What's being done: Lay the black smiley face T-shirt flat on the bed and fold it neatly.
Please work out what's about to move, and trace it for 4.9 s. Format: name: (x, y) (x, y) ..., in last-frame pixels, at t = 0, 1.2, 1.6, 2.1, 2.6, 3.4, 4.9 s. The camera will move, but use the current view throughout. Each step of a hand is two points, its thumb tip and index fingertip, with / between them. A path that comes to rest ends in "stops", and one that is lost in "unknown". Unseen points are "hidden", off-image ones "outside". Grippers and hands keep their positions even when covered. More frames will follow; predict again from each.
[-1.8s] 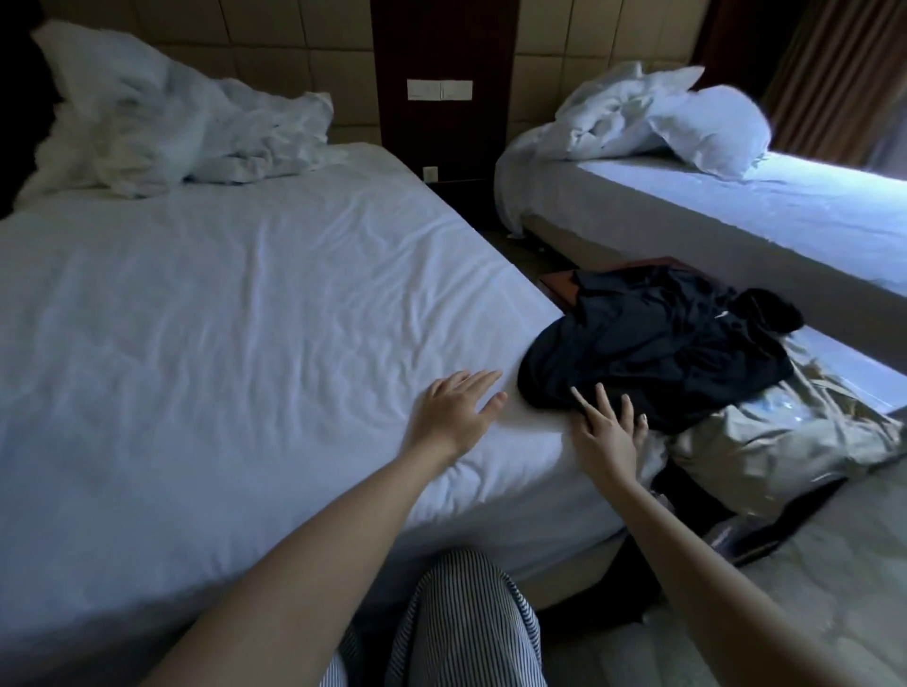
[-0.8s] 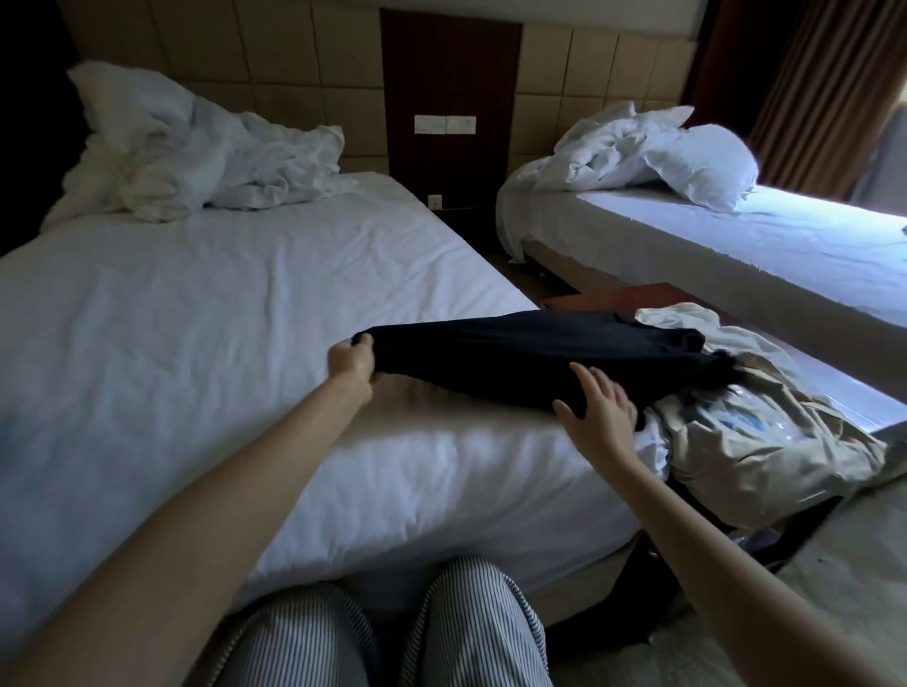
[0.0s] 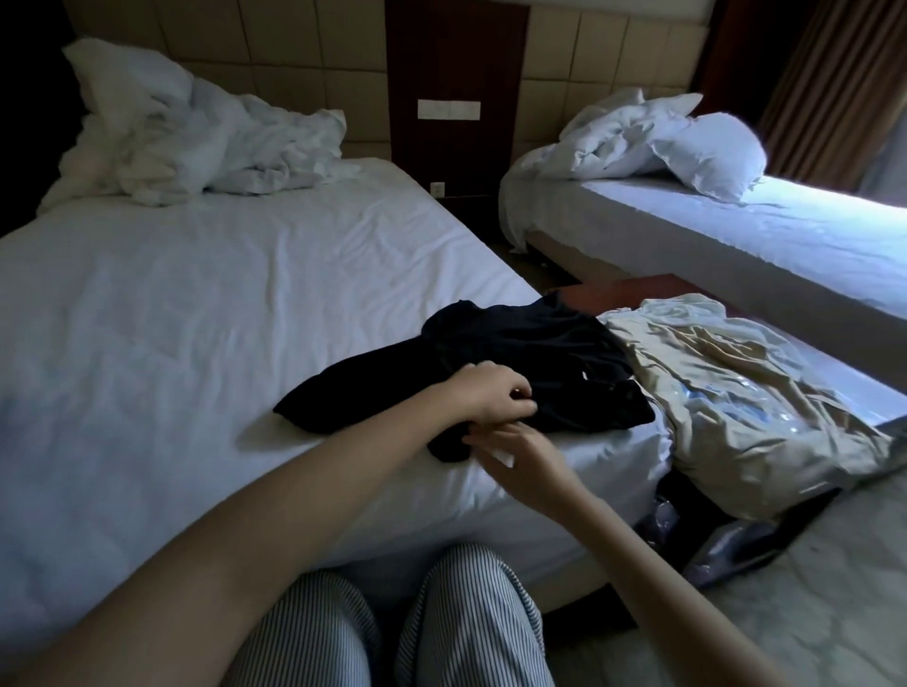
black smiley face T-shirt: (503, 354) (558, 437) (589, 434) (518, 359) (421, 331) (255, 302) (221, 395)
left hand: (536, 401)/(526, 398) (631, 446)/(668, 378) (622, 343)/(616, 340) (471, 228)/(465, 253) (252, 195)/(241, 193) (80, 213)/(75, 210) (31, 351)/(18, 335)
right hand: (475, 447)/(465, 441) (659, 416)/(680, 411) (680, 351)/(681, 337) (621, 286)/(646, 291) (475, 258)/(483, 247) (388, 227)/(376, 224) (349, 300)/(349, 281)

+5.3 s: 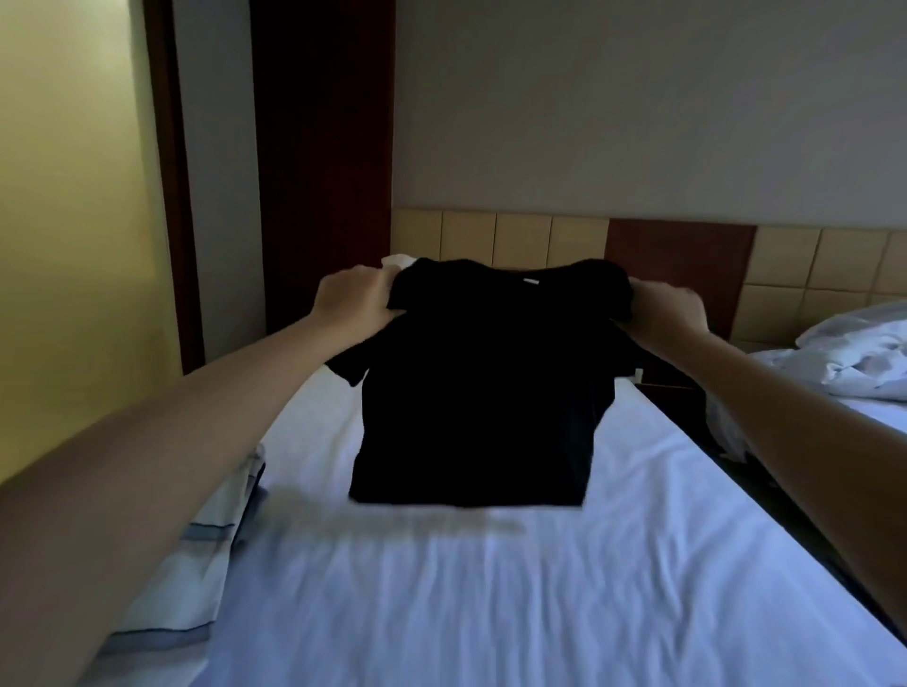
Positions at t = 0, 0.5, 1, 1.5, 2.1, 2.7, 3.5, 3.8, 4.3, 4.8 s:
black smiley face T-shirt: (485, 382) (482, 550) (489, 586) outside outside outside outside outside outside outside
left hand: (410, 301)/(392, 290) (389, 652)/(393, 583) (372, 668)/(376, 637) outside outside outside outside outside/(444, 680) outside outside
right hand: (619, 301)/(619, 291) outside/(576, 597) (661, 666)/(667, 673) outside outside outside outside outside outside outside

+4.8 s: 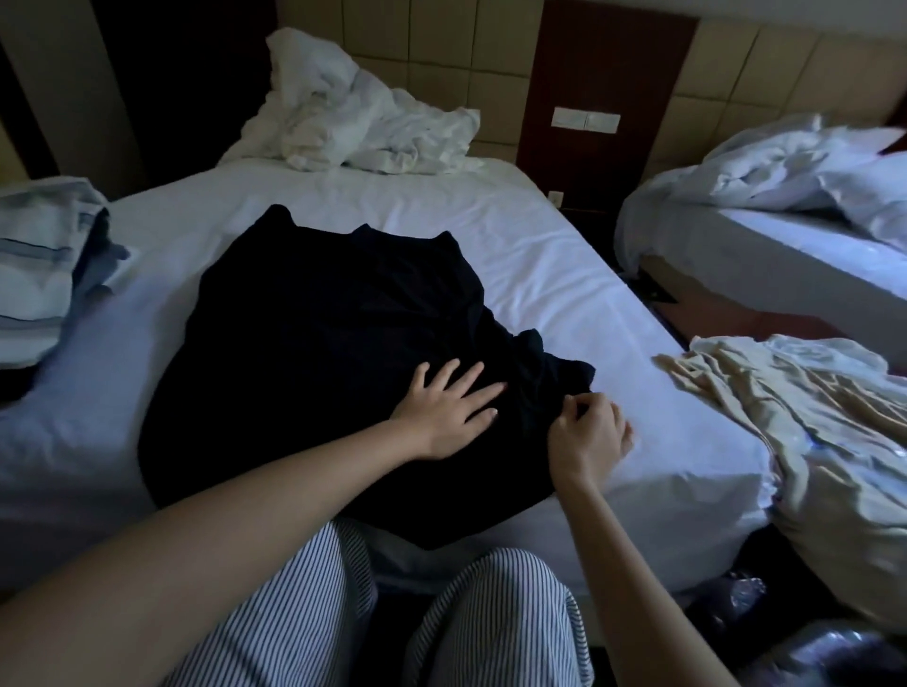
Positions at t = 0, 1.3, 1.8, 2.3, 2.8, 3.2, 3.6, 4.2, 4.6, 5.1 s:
black smiley face T-shirt: (361, 368) (398, 382) (357, 384) (332, 368) (339, 394) (339, 400) (305, 379) (244, 451) (315, 363) (338, 385)
left hand: (493, 410)/(502, 378) (520, 314)/(536, 321) (370, 335)/(396, 341) (438, 388)/(439, 356) (205, 532)/(263, 473) (155, 511)/(268, 456) (155, 387)/(177, 364) outside/(109, 389) (180, 231)/(199, 270) (243, 276)/(225, 285)
right hand: (576, 400)/(572, 405) (628, 396)/(634, 406) (491, 430)/(489, 392) (492, 486)/(489, 428) (487, 580)/(435, 461) (485, 529)/(441, 456) (475, 412)/(493, 457) (414, 389)/(426, 416) (423, 244)/(435, 264) (425, 276)/(428, 292)

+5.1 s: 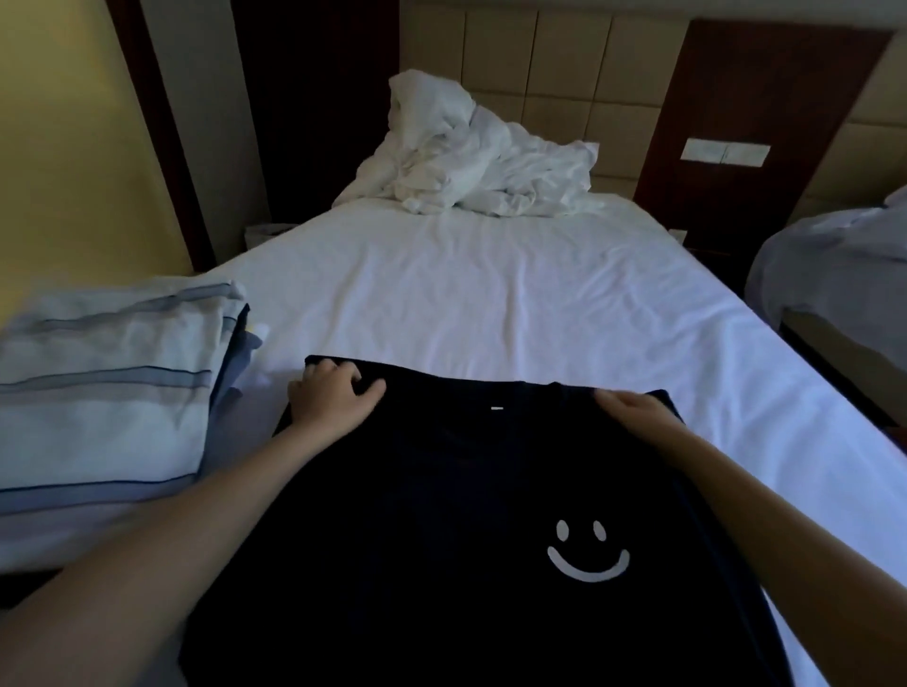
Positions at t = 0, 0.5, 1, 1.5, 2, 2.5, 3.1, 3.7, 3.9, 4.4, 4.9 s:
black smiley face T-shirt: (479, 531) (477, 511) (494, 513) (488, 521) (493, 549) (492, 565) (594, 607) (659, 568) (665, 576) (648, 561) (651, 550)
left hand: (377, 379)/(355, 384) (328, 322)/(320, 335) (298, 429)/(277, 409) (220, 537)/(223, 548) (213, 579)/(198, 581) (237, 622)/(221, 593) (505, 522)/(486, 496) outside/(782, 649) outside/(680, 611) (633, 462)/(571, 411) (722, 368)/(720, 388)
right hand: (594, 394)/(592, 410) (659, 383)/(661, 380) (691, 480)/(719, 457) (789, 652)/(753, 627) (848, 680)/outside outside outside/(767, 663) outside/(839, 638) outside/(743, 654) (696, 645)/(672, 585) (704, 633)/(683, 565)

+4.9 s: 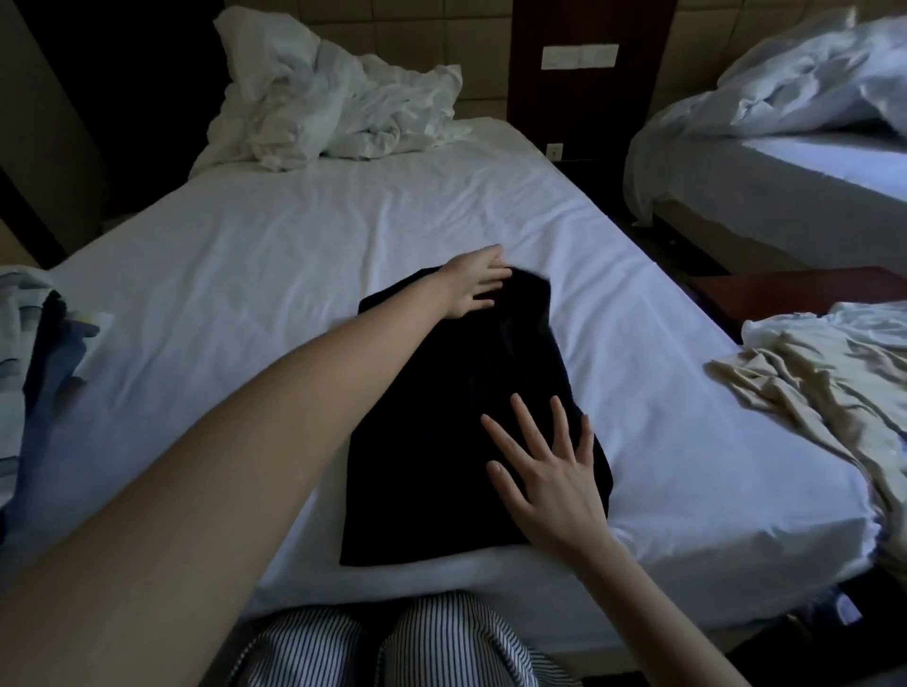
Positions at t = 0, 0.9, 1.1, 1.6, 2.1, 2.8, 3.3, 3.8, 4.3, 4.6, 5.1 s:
black smiley face T-shirt: (468, 411) (461, 415) (461, 414) (460, 416) (346, 405) outside outside outside outside outside outside
left hand: (507, 253)/(517, 270) (397, 393)/(391, 363) (377, 374)/(353, 364) (387, 378)/(380, 349) (220, 325)/(220, 280) outside outside outside outside outside outside
right hand: (490, 453)/(487, 414) (480, 453)/(477, 417) (529, 355)/(555, 330) (490, 375)/(492, 363) (367, 331)/(362, 304) outside outside outside outside outside outside

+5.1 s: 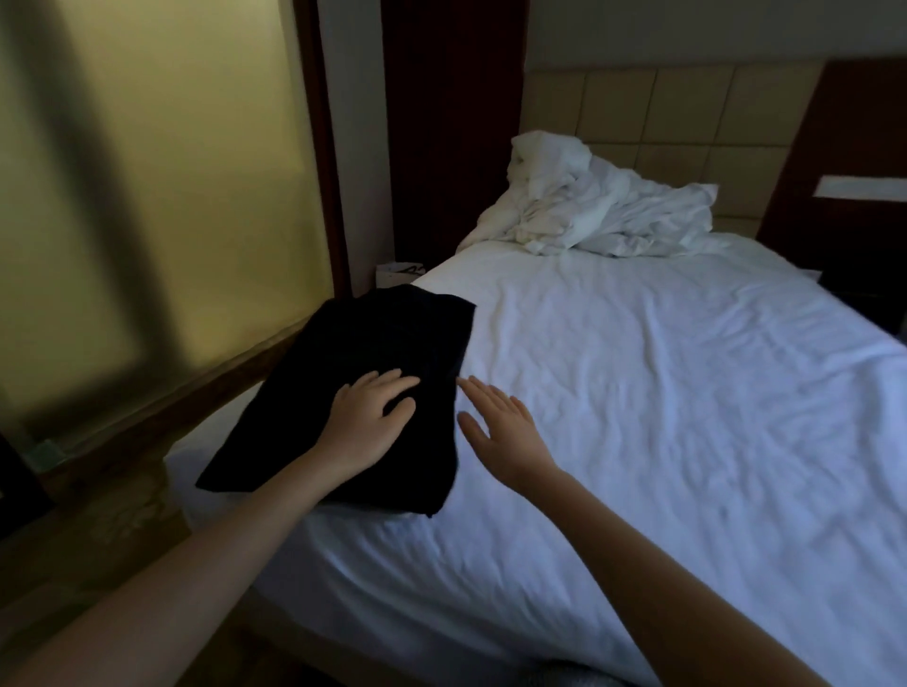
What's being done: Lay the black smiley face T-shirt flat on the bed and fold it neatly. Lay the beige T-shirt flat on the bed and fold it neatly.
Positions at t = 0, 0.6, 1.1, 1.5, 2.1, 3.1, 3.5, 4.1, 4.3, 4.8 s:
left hand: (417, 394)/(420, 376) (727, 479)/(745, 474) outside outside outside (891, 483)/(882, 491) (879, 490)/(857, 481) outside outside outside
right hand: (458, 409)/(456, 372) (846, 501)/(827, 467) outside outside outside outside outside outside outside outside

